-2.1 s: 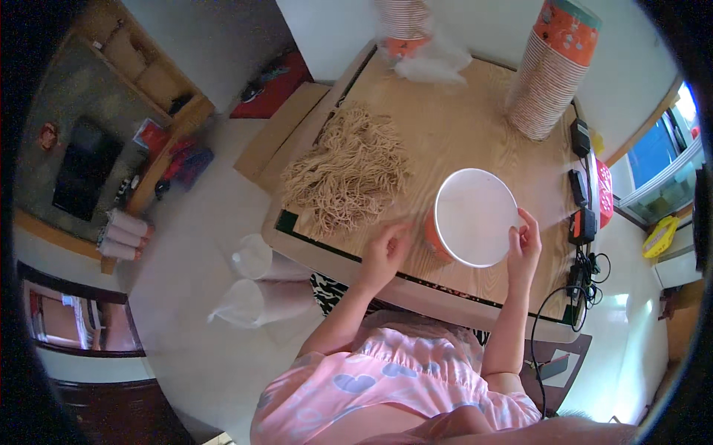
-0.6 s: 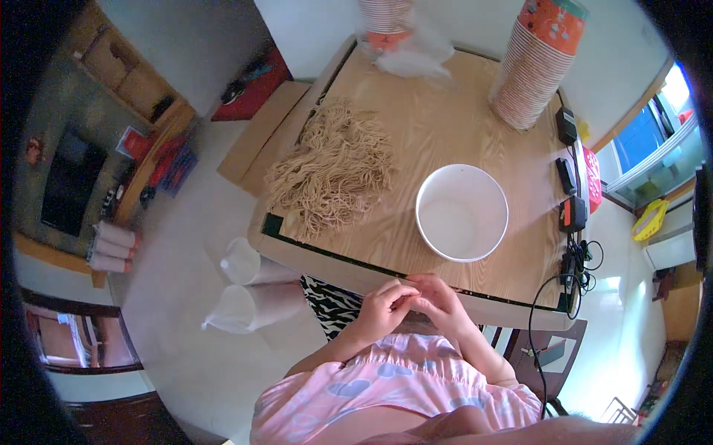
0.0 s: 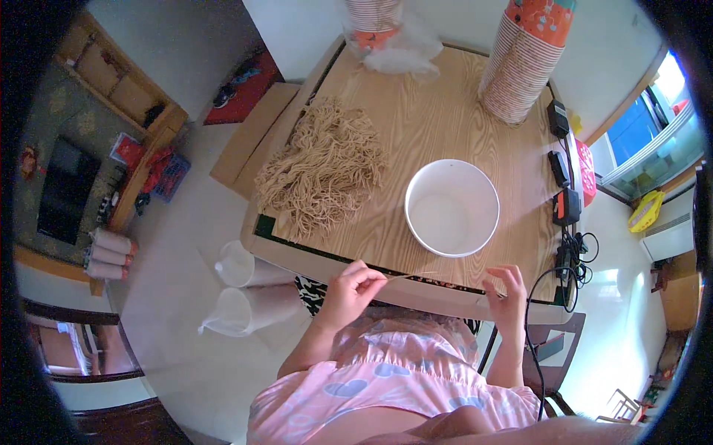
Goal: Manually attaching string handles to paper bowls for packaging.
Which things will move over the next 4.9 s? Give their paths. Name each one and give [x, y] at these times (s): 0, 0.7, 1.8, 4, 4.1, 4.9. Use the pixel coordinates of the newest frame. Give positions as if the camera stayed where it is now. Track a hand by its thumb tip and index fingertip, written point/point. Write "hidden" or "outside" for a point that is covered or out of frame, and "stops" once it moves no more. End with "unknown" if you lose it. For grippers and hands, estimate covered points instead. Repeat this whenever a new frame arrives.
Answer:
orange paper bowl with white inside: [451, 208] [451, 208] [451, 208] [459, 272] [458, 272] [458, 254]
single beige string: [418, 275] [430, 281] [436, 286] hidden hidden [422, 224]
left hand: [385, 283]/[382, 280] [414, 281]/[414, 274] [431, 284]/[418, 286] [425, 242]/[440, 230] [423, 242]/[438, 231] [417, 217]/[416, 218]
right hand: [487, 283]/[490, 276] [441, 289]/[443, 289] [429, 294]/[433, 289] [434, 242]/[431, 239] [434, 242]/[432, 239] [431, 264]/[429, 258]

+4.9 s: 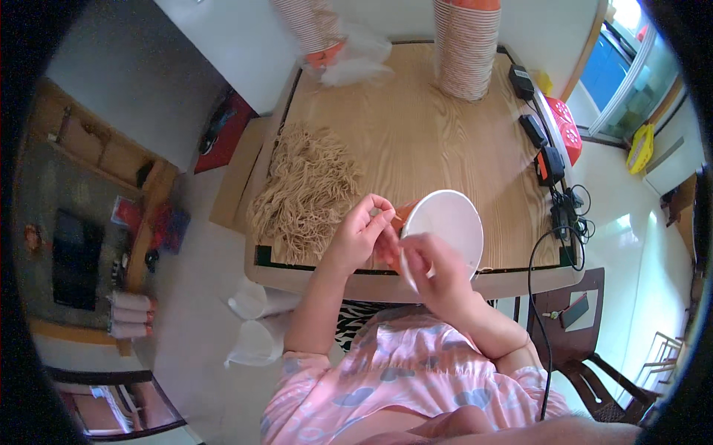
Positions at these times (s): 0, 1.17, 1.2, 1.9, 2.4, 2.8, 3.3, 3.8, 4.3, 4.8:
orange paper bowl with white inside: [439, 239] [440, 272] [440, 271] [448, 289] [452, 287] [455, 287] [453, 288] [452, 290] [443, 292] [446, 288]
single beige string: [397, 219] [412, 216] [411, 216] [440, 228] [444, 220] [445, 225] [439, 236] [445, 236] [436, 235] [438, 237]
left hand: [390, 213]/[390, 215] [407, 194]/[405, 193] [410, 193]/[406, 191] [444, 220]/[438, 223] [440, 218]/[433, 221] [440, 220]/[433, 222] [427, 236]/[427, 237] [438, 241]/[436, 236] [430, 228]/[437, 232] [431, 227]/[439, 230]
right hand: [409, 254]/[404, 249] [431, 223]/[430, 210] [436, 213]/[435, 202] [442, 204]/[442, 207] [450, 203]/[446, 199] [448, 199]/[455, 214] [442, 216]/[443, 222] [446, 225]/[445, 227] [440, 238]/[442, 233] [443, 232]/[443, 226]

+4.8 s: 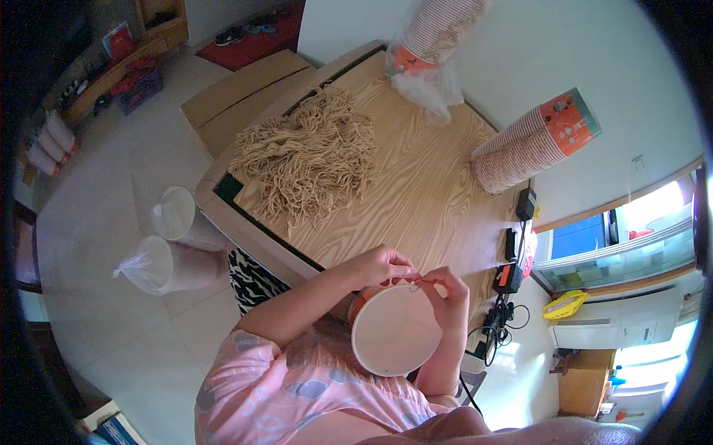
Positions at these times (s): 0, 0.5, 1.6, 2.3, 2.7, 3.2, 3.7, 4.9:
left hand: [417, 273]/[418, 278] [414, 277]/[415, 276] [407, 285]/[406, 280] [405, 273]/[407, 267] [407, 276]/[407, 270] [405, 275]/[403, 270] [411, 279]/[410, 269] [408, 269]/[408, 262]
right hand: [421, 282]/[425, 278] [416, 280]/[420, 277] [412, 284]/[422, 271] [411, 276]/[413, 272] stops

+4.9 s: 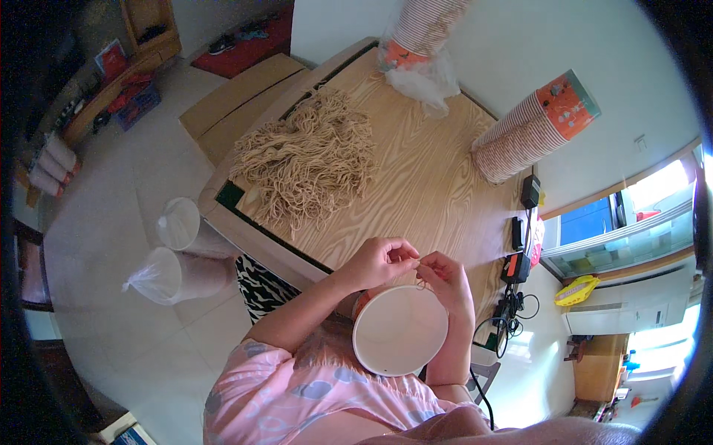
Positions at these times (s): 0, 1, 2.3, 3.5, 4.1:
orange paper bowl with white inside: [400, 329] [399, 329] [384, 337] [384, 347] [384, 343]
single beige string: [420, 275] [414, 269] [401, 285] [404, 302] [398, 297]
left hand: [413, 265]/[413, 258] [413, 257]/[411, 257] [405, 264]/[407, 262] [404, 291]/[404, 291] [396, 283]/[393, 283]
right hand: [418, 268]/[417, 267] [420, 260]/[417, 265] [413, 291]/[411, 293] [414, 295]/[406, 302] [402, 296]/[401, 299]

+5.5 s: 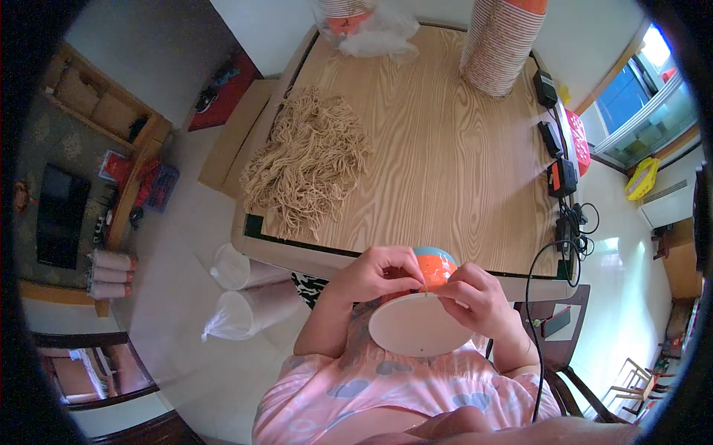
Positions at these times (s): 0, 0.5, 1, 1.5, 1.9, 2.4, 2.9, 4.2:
single beige string: [427, 291] [429, 301] [428, 304] [427, 300] [429, 299] [429, 298] [427, 296] [425, 277]
right hand: [445, 298]/[440, 291] [439, 312]/[436, 296] [439, 314]/[435, 298] [438, 309]/[435, 294] [441, 308]/[440, 294] [442, 309]/[441, 295] [438, 308]/[434, 291] [438, 289]/[437, 276]

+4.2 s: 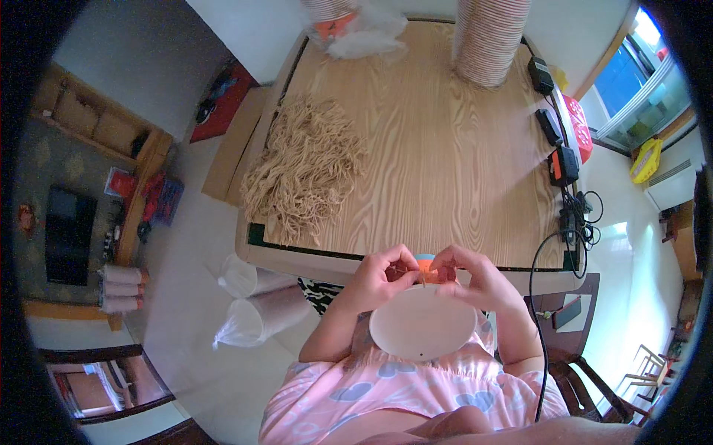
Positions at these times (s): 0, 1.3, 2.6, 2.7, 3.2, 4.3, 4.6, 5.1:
orange paper bowl with white inside: [423, 316] [422, 307] [433, 242] [439, 238] [447, 238] stops
single beige string: [424, 277] [425, 301] [432, 241] [432, 241] [446, 250] [471, 252] [477, 250] [451, 274]
left hand: [417, 275]/[414, 271] [422, 290]/[418, 283] [384, 244]/[379, 243] [383, 240]/[380, 236] [438, 265]/[443, 259] [461, 305]/[445, 303] [459, 317]/[449, 310] [435, 268]/[431, 257]
right hand: [437, 289]/[436, 276] [440, 322]/[440, 311] [486, 247]/[484, 235] [484, 257]/[485, 247] [468, 271]/[460, 265] [487, 209]/[477, 217] [498, 190]/[490, 200] [461, 243]/[457, 244]

